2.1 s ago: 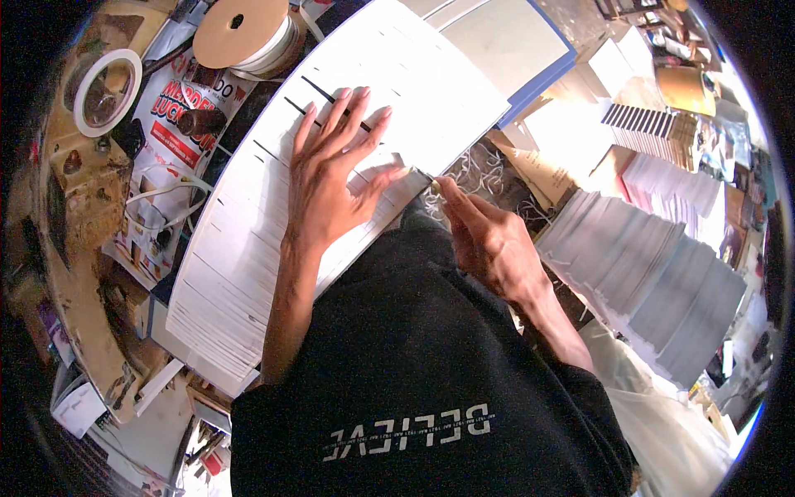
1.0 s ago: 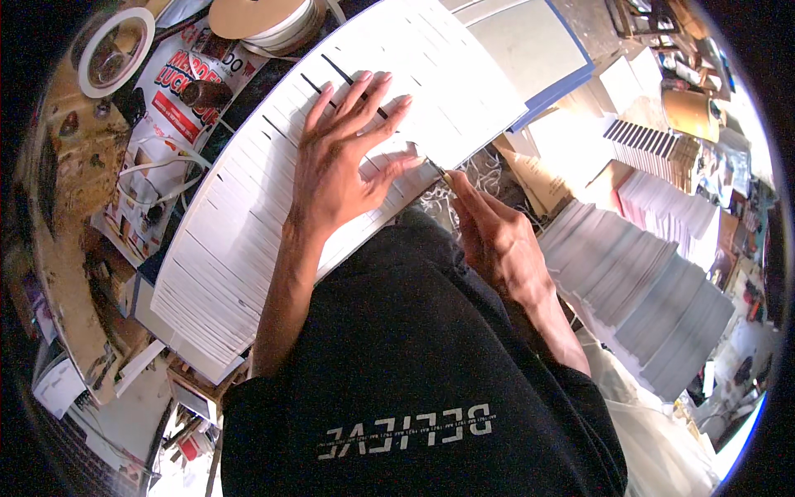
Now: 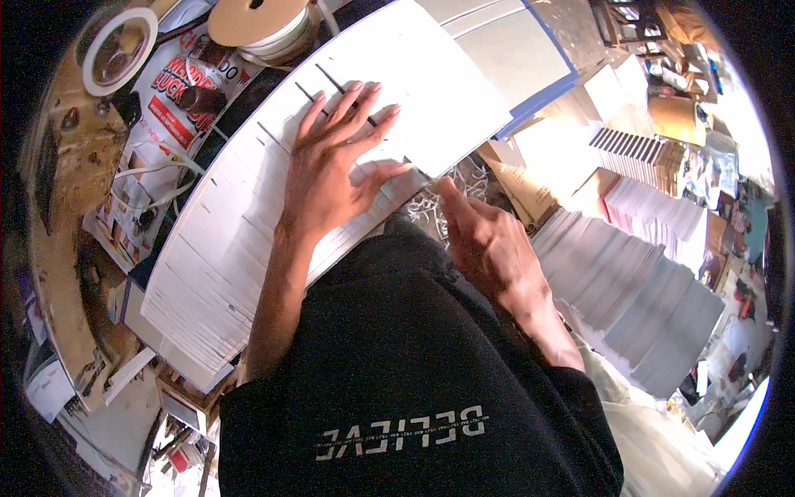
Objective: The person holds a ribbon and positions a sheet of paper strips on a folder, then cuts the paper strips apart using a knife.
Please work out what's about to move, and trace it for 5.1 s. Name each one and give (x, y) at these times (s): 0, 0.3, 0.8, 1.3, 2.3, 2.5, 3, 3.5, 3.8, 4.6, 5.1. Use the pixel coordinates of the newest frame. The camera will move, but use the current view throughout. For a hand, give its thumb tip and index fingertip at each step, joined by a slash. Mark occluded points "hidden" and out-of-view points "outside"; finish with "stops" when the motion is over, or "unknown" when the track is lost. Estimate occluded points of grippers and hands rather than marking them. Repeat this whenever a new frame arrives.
knife with thin metal blade: (432, 181) (429, 185) (441, 198) (424, 194) (451, 208) (414, 202) stops
left hand: (400, 162)/(400, 110) (393, 153)/(394, 108) (388, 181)/(383, 123) (384, 176)/(385, 124) (383, 186)/(382, 127) (380, 186)/(379, 128) (381, 182)/(381, 127) stops
right hand: (462, 236)/(444, 174) (452, 225)/(452, 196) (458, 244)/(458, 197) (448, 241)/(436, 184) (461, 257)/(460, 207) (433, 250)/(424, 198) (427, 238)/(420, 202) (430, 238)/(425, 201) (438, 248)/(424, 193) (442, 246)/(428, 193) (439, 238)/(434, 216)

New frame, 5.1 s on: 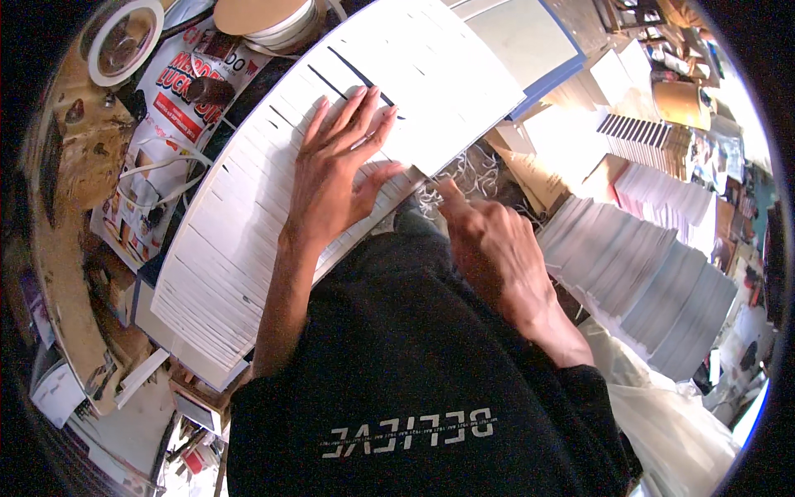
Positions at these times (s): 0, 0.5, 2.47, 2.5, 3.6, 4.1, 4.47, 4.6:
knife with thin metal blade: (431, 181) (465, 232) (428, 188) (417, 190) (429, 221) (397, 197) stops
left hand: (400, 161)/(394, 109) (383, 162)/(363, 101) (368, 176)/(346, 117) (369, 176)/(347, 117) (354, 171)/(350, 120) (357, 182)/(338, 127) stops
right hand: (458, 218)/(452, 196) (482, 244)/(484, 245) (449, 235)/(441, 201) (438, 230)/(429, 197) (447, 238)/(441, 219) (419, 234)/(405, 199) (421, 238)/(406, 191) (423, 244)/(406, 190)

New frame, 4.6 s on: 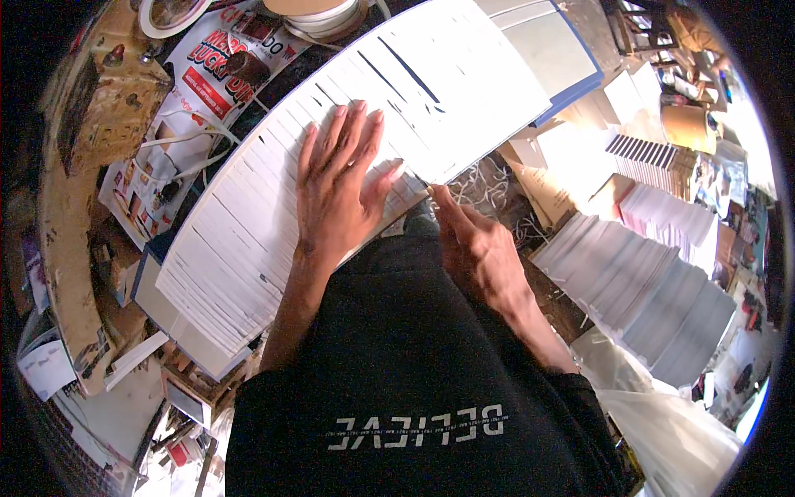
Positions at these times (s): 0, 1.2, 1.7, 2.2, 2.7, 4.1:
knife with thin metal blade: (427, 186) (434, 197) (473, 204) (416, 193) (415, 189) (463, 249)
left hand: (393, 168)/(380, 112) (389, 163)/(382, 112) (385, 171)/(378, 112) (376, 176)/(372, 118) stops
right hand: (448, 236)/(438, 181) (456, 231)/(457, 215) (489, 255)/(486, 208) (433, 228)/(427, 192) (433, 229)/(425, 191) (479, 277)/(478, 261)

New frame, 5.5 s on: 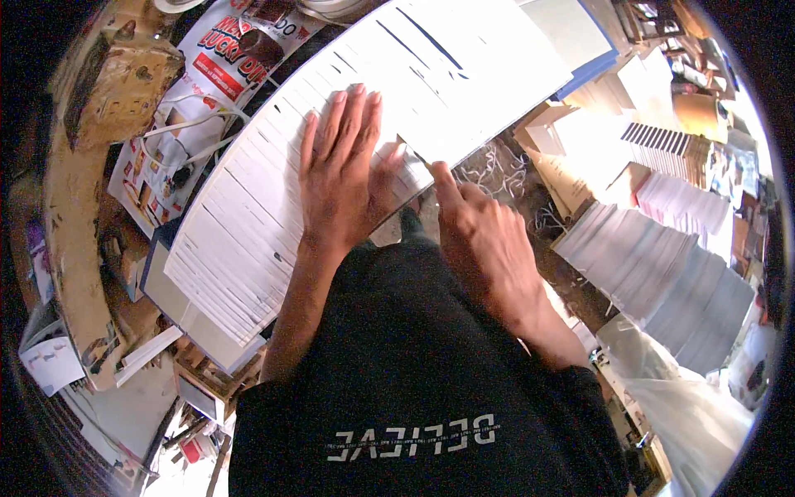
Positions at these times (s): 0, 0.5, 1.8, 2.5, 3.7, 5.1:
knife with thin metal blade: (425, 164) (483, 234) (426, 184) (466, 231) (432, 216) (420, 221)
left hand: (396, 150)/(375, 94) (387, 152)/(370, 97) (389, 167)/(374, 105) (378, 163)/(369, 105) unknown
right hand: (456, 211)/(445, 169) (500, 259)/(488, 234) (451, 227)/(437, 183) (485, 262)/(478, 233) (457, 262)/(444, 223) (444, 275)/(433, 220)

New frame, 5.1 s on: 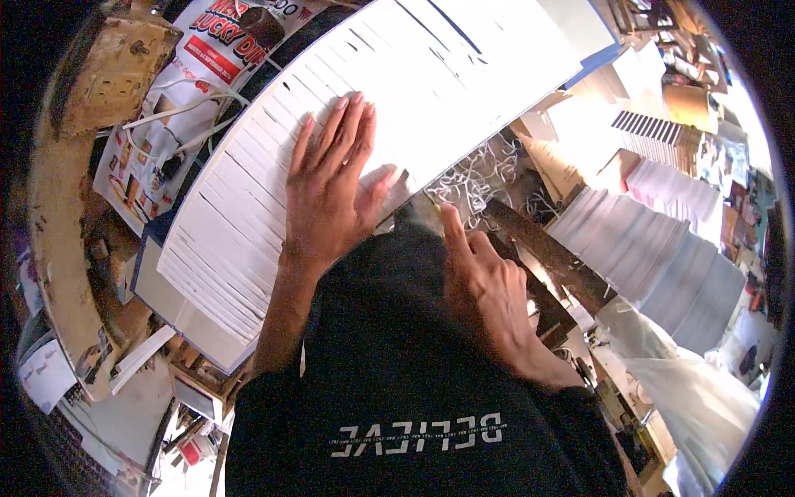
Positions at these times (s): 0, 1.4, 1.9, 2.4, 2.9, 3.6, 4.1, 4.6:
knife with thin metal blade: (436, 205) (413, 197) (426, 217) (429, 216) (432, 201) (401, 206) stops
left hand: (391, 169)/(371, 106) (382, 178)/(355, 115) (377, 174)/(357, 114) (371, 171)/(357, 112) (371, 188)/(344, 123) unknown
right hand: (460, 260)/(450, 204) (435, 237)/(426, 203) (444, 255)/(441, 223) (451, 257)/(450, 231) (455, 260)/(444, 196) (425, 248)/(410, 204) (422, 251)/(413, 196) (432, 259)/(413, 202)

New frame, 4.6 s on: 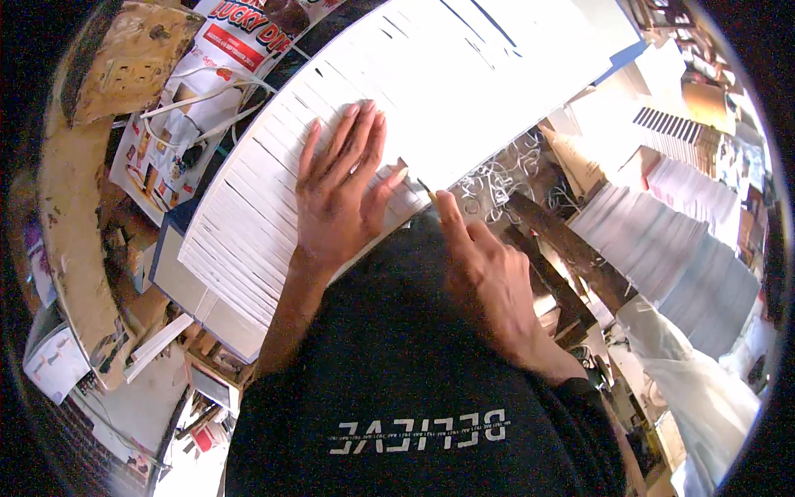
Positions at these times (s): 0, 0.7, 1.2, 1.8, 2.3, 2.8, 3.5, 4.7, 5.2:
knife with thin metal blade: (431, 195) (451, 214) (467, 219) (435, 213) (435, 213) (435, 212) (447, 220) (431, 221) (441, 242)
left hand: (396, 169)/(383, 116) (394, 170)/(383, 113) (387, 186)/(368, 124) (394, 184)/(369, 126) unknown
right hand: (462, 251)/(446, 193) (479, 273)/(472, 216) (479, 265)/(478, 238) (445, 247)/(445, 223) (447, 247)/(445, 220) (451, 253)/(447, 214) (469, 266)/(472, 256) (448, 254)/(440, 223) (469, 285)/(462, 254)

